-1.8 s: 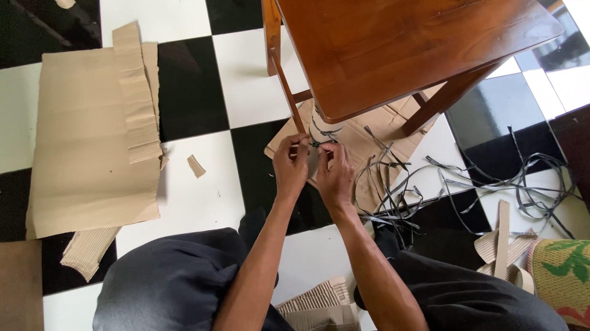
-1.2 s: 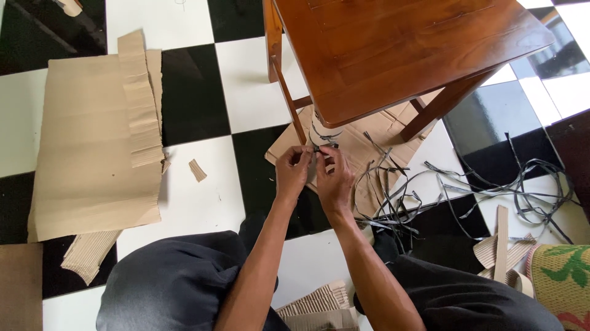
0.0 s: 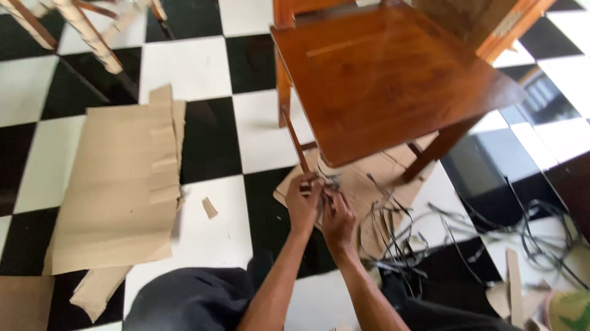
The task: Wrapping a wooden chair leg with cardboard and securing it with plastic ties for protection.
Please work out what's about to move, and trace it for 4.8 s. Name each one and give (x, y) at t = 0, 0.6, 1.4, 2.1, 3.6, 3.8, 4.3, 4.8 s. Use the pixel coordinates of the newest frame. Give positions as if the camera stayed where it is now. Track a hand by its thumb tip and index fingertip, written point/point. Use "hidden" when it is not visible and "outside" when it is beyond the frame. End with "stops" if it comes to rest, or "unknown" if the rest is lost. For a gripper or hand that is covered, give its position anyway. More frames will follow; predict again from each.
left hand: (320, 178)/(313, 177) (317, 180)/(318, 180) (322, 186)/(321, 185) (310, 184)/(311, 184) (312, 188)/(316, 188) (317, 187)/(309, 187) (319, 183)/(317, 183) (323, 181)/(320, 185)
right hand: (327, 198)/(322, 194) (329, 200)/(322, 193) (356, 191)/(343, 191) (349, 190)/(339, 195) (336, 190)/(332, 195) (336, 188)/(332, 196) (325, 193)/(321, 192) (321, 190)/(320, 194)

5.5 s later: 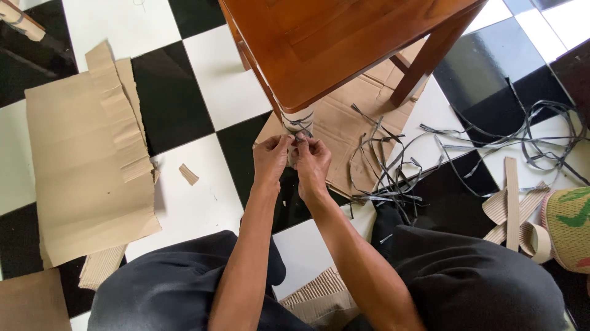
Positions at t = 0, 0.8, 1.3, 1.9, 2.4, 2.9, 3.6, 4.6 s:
black plastic tie: hidden hidden hidden hidden hidden hidden (365, 193) (319, 134)
left hand: (292, 138)/(293, 141) (291, 139)/(291, 139) (294, 140)/(292, 136) (289, 134)/(287, 134) (290, 135)/(287, 134) (281, 131)/(283, 131) (281, 140)/(276, 137) (282, 108)/(289, 106)
right hand: (301, 137)/(298, 143) (299, 135)/(298, 137) (300, 134)/(297, 139) (307, 138)/(307, 143) (298, 133)/(299, 143) (302, 133)/(300, 143) (343, 185)/(345, 179) (320, 128)/(318, 127)

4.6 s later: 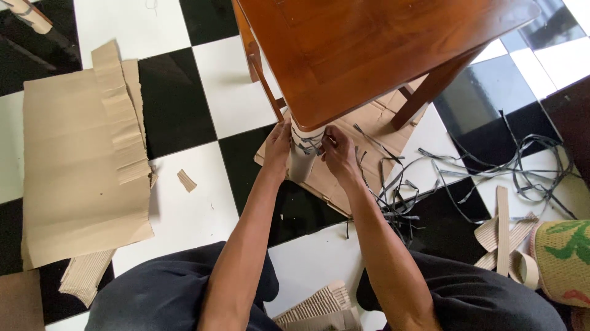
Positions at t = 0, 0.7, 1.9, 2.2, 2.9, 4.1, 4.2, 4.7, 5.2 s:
black plastic tie: (324, 147) (323, 138) (319, 152) (314, 162) (305, 167) (297, 164) stops
left hand: (291, 119)/(297, 117) (283, 134)/(281, 129) (285, 167)/(289, 172) (286, 168)/(287, 166) (298, 176)/(300, 173) (293, 171)/(294, 161) (295, 173)/(295, 163) (299, 168)/(301, 163) (299, 170)/(300, 172)
right hand: (326, 141)/(323, 140) (331, 140)/(329, 138) (326, 161)/(326, 160) (315, 170)/(313, 168) (306, 165)/(306, 164) (302, 169)/(295, 166) (302, 167)/(295, 165) (303, 170)/(304, 167) (299, 169)/(305, 170)

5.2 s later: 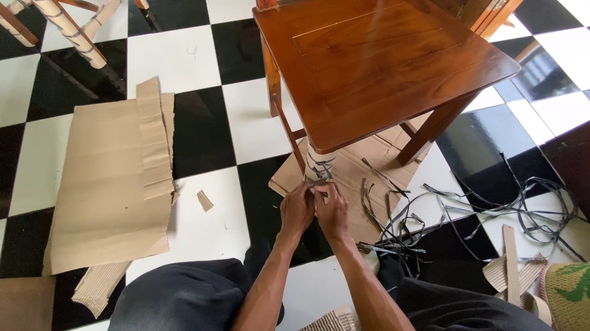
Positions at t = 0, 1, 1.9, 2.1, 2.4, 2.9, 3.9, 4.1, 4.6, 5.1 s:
black plastic tie: (312, 187) (312, 185) (322, 181) (316, 187) (322, 181) (321, 180) (317, 185) stops
left hand: (311, 192)/(312, 194) (306, 182)/(309, 185) (301, 176)/(307, 178) (295, 175)/(299, 180) (299, 171)/(301, 176) (299, 174)/(300, 179) (311, 180)/(309, 181) (314, 180)/(311, 184) stops
right hand: (311, 190)/(317, 191) (318, 189)/(317, 189) (332, 185)/(330, 191) (327, 191)/(326, 198) (338, 185)/(335, 189) (329, 180)/(324, 186) (320, 188)/(314, 191) (315, 191)/(310, 195) (321, 189)/(319, 195) (322, 186)/(321, 189)

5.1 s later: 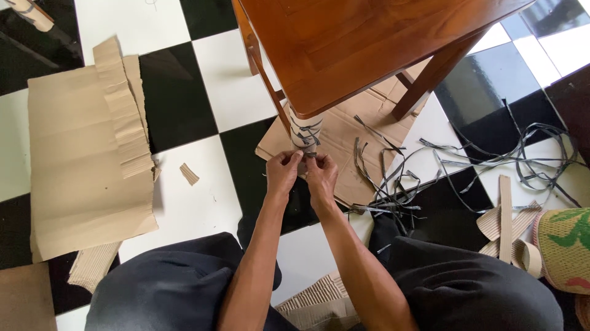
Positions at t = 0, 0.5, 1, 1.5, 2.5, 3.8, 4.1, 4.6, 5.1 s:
black plastic tie: hidden hidden hidden hidden (367, 204) (324, 142) (273, 138) (289, 150) (289, 163)
left hand: (300, 154)/(300, 155) (298, 153)/(298, 155) (301, 157)/(297, 155) (299, 153)/(299, 152) (293, 167)/(293, 164) (305, 151)/(288, 136) (296, 148)/(295, 140) (273, 145)/(283, 144) (282, 161)/(286, 157)
right hand: (311, 155)/(309, 159) (305, 154)/(302, 155) (306, 152)/(305, 154) (309, 150)/(306, 153) (339, 186)/(341, 177) (320, 139)/(318, 135) (319, 141)/(318, 141) (323, 153)/(323, 155) (319, 157)/(318, 162)

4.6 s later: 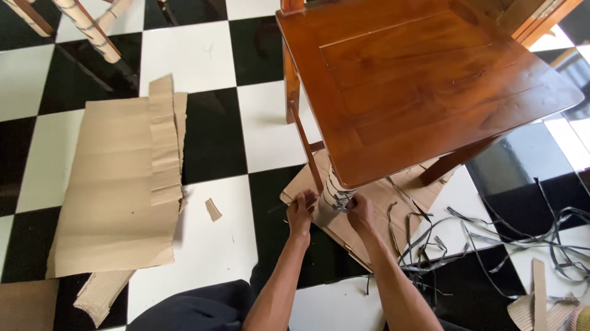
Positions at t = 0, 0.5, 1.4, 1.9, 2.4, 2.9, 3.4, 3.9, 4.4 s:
black plastic tie: (315, 198) (317, 213) (326, 229) (326, 228) (325, 226) (326, 229) (329, 225) (331, 225) (322, 224)
left hand: (302, 193)/(311, 192) (310, 211)/(314, 207) (321, 226)/(322, 227) (325, 228)/(325, 230) (319, 226)/(321, 231) (318, 225)/(321, 228) (318, 223)/(319, 230) (324, 229)/(326, 234) (323, 238)/(326, 241)
right hand: (348, 203)/(347, 205) (347, 210)/(345, 214) (336, 226)/(332, 227) (332, 229)/(331, 228) (331, 231)/(330, 228) (336, 232)/(334, 230) (340, 231)/(340, 236) (336, 233)/(334, 230) (331, 224)/(332, 213)

